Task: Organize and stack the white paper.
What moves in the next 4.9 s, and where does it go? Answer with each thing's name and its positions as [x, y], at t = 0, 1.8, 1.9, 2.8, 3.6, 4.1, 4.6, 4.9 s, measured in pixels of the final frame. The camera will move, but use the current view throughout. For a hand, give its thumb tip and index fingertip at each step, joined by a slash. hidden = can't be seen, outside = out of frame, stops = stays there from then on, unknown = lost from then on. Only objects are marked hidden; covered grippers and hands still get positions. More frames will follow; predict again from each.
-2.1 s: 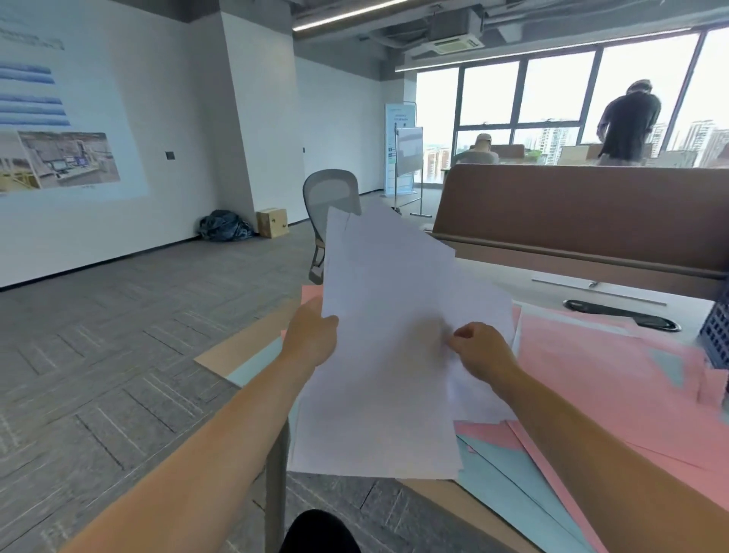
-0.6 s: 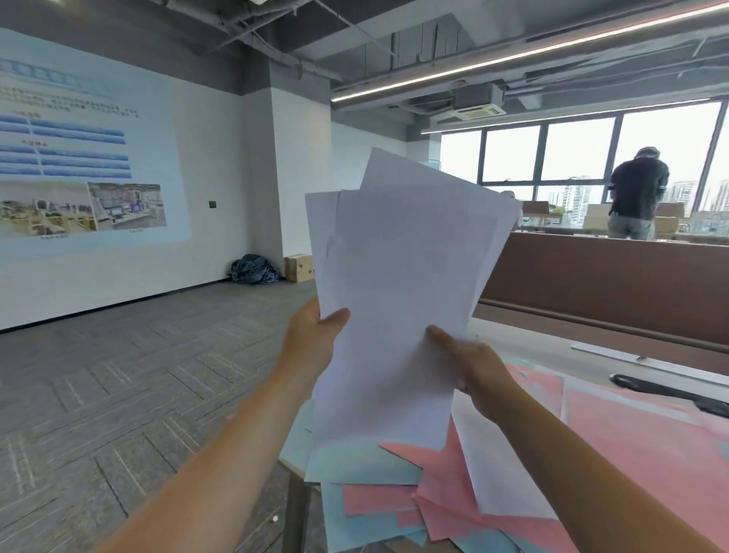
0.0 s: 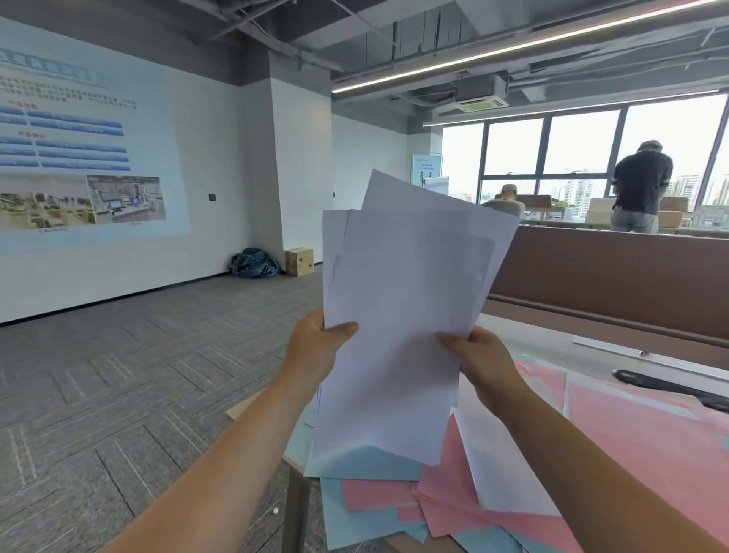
stack of white paper: [396, 328] [446, 449] [443, 446] [438, 462] [445, 352] [451, 363] [458, 361] [479, 347]
right hand: [437, 340]/[433, 336] [504, 415]/[497, 412] [503, 414]/[498, 415] [494, 418]/[495, 422] [480, 336]/[480, 330] [484, 325]/[485, 327] [492, 358]/[489, 350] [503, 375]/[502, 371]

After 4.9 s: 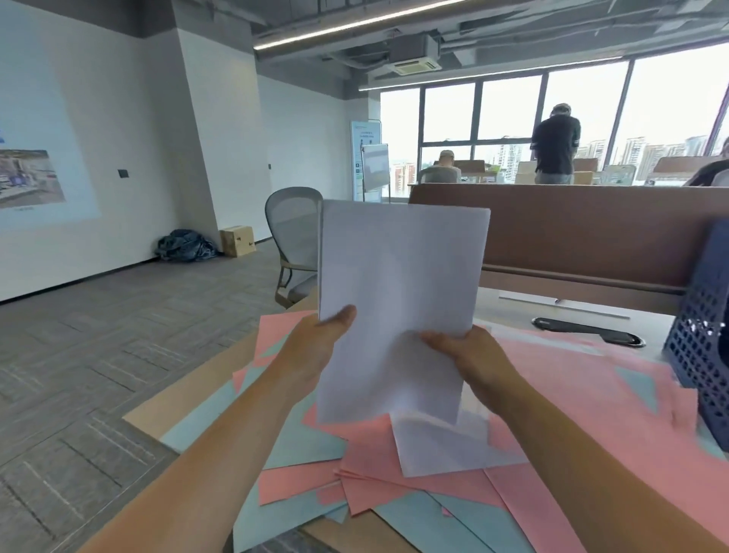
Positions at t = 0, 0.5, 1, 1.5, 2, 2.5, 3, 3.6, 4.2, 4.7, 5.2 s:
stack of white paper: [396, 311] [454, 382] [452, 401] [437, 383] [419, 414] [404, 370] [506, 373] [562, 399] [560, 397] [566, 392] [543, 369]
left hand: [356, 304]/[355, 303] [400, 371]/[398, 377] [401, 378]/[406, 378] [384, 369]/[387, 348] [364, 404]/[370, 400] [351, 375]/[361, 351] [455, 366]/[461, 355] [482, 376]/[486, 384] [485, 374]/[483, 370] [486, 373]/[493, 377] [448, 358]/[452, 363]
right hand: [420, 337]/[421, 334] [486, 370]/[484, 359] [491, 388]/[487, 387] [478, 375]/[480, 374] [448, 394]/[444, 392] [448, 359]/[478, 359] [557, 384]/[549, 378] [641, 408]/[631, 407] [634, 410]/[626, 404] [642, 402]/[636, 387] [624, 396]/[610, 387]

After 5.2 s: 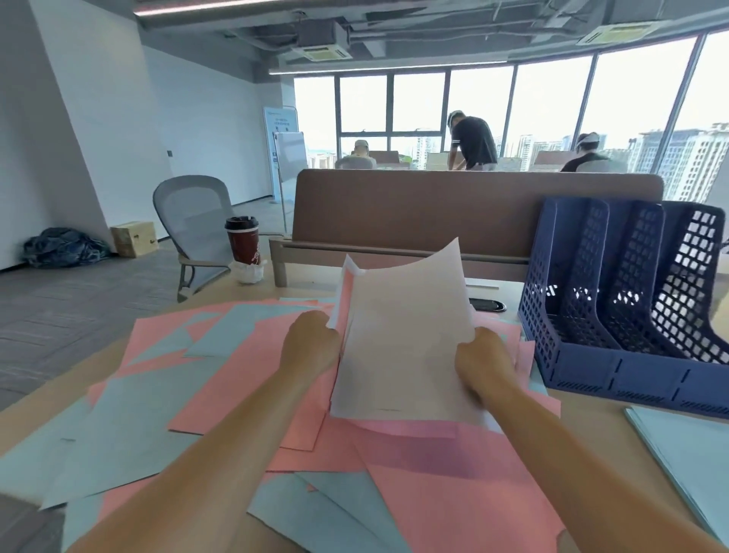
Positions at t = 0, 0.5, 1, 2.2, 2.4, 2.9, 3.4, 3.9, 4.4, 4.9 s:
stack of white paper: [406, 340] [362, 333] [295, 325] [222, 319] [253, 321] [286, 311] [287, 313] [287, 321] [286, 301] [296, 310]
left hand: [319, 340]/[323, 344] [264, 345]/[271, 343] [185, 334]/[203, 324] [159, 318]/[159, 314] [187, 324]/[198, 307] [225, 302]/[235, 284] [227, 290]/[234, 273] [227, 285]/[237, 271] [222, 264]/[227, 247] [221, 255]/[233, 251]
right hand: [470, 354]/[463, 348] [430, 347]/[420, 346] [367, 341]/[356, 341] [290, 309]/[282, 307] [311, 308]/[316, 298] [334, 307]/[329, 295] [333, 306]/[331, 297] [339, 296]/[332, 292] [342, 277]/[331, 270] [349, 268]/[340, 270]

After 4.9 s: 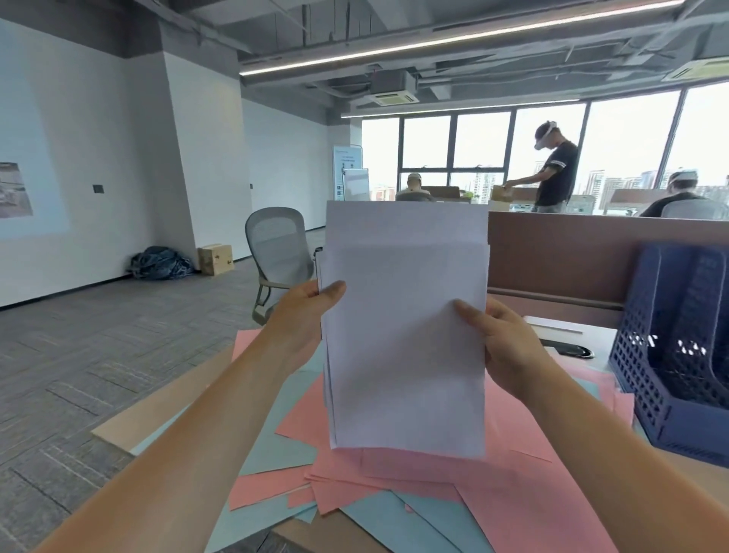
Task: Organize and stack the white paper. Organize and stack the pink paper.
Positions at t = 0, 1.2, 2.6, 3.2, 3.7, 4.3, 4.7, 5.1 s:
stack of white paper: [406, 336] [409, 347] outside outside outside outside outside outside
left hand: [350, 283]/[354, 280] [382, 342]/[373, 342] outside outside outside outside unknown
right hand: [456, 302]/[445, 303] [444, 347]/[437, 343] outside outside unknown

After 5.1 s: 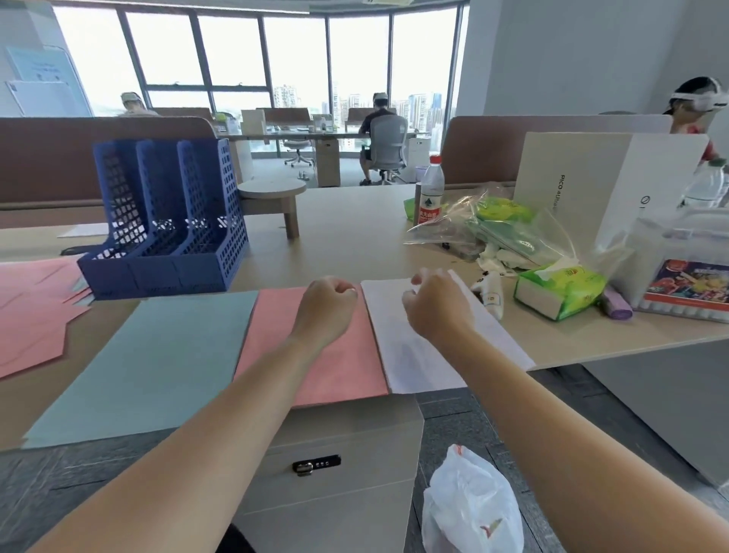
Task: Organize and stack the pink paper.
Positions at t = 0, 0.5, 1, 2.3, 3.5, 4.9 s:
left hand: [351, 293]/[357, 302] [110, 300]/[120, 305] outside outside outside outside
right hand: [417, 288]/[417, 280] [161, 286]/[166, 279] outside outside [30, 288]/[24, 291] outside

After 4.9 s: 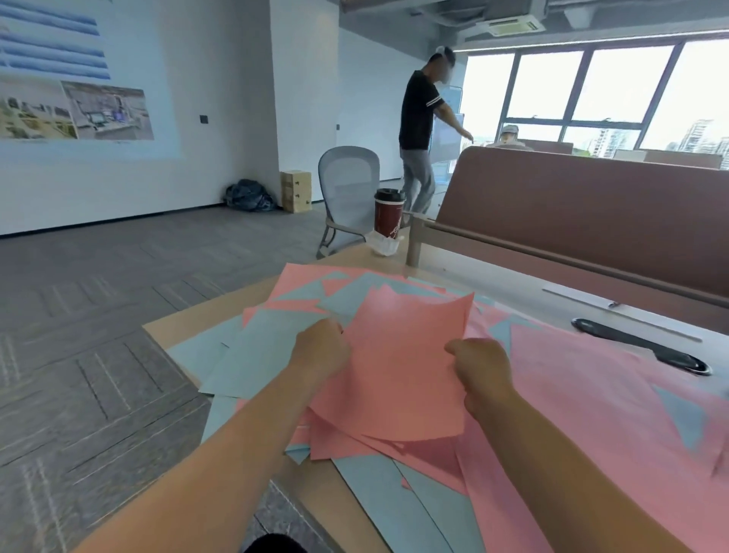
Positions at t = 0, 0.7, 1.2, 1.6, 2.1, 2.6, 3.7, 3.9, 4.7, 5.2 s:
stack of pink paper: [399, 363] [484, 352] [621, 432] [617, 425] [613, 425] [619, 426] [604, 408] [530, 389] [439, 366] [455, 349]
left hand: [341, 341]/[340, 344] [413, 341]/[399, 350] [532, 385]/[534, 387] [533, 382]/[538, 385] [535, 380]/[541, 381] [538, 381]/[541, 379] [523, 384]/[519, 380] [463, 361]/[463, 352] [390, 342]/[393, 339] [394, 327]/[401, 312]
right hand: [446, 354]/[446, 358] [557, 384]/[539, 358] [681, 432]/[679, 435] [672, 425]/[667, 428] [663, 423]/[657, 419] [685, 431]/[679, 429] [681, 439]/[655, 423] [583, 398]/[571, 396] [496, 355]/[492, 359] [514, 348]/[521, 358]

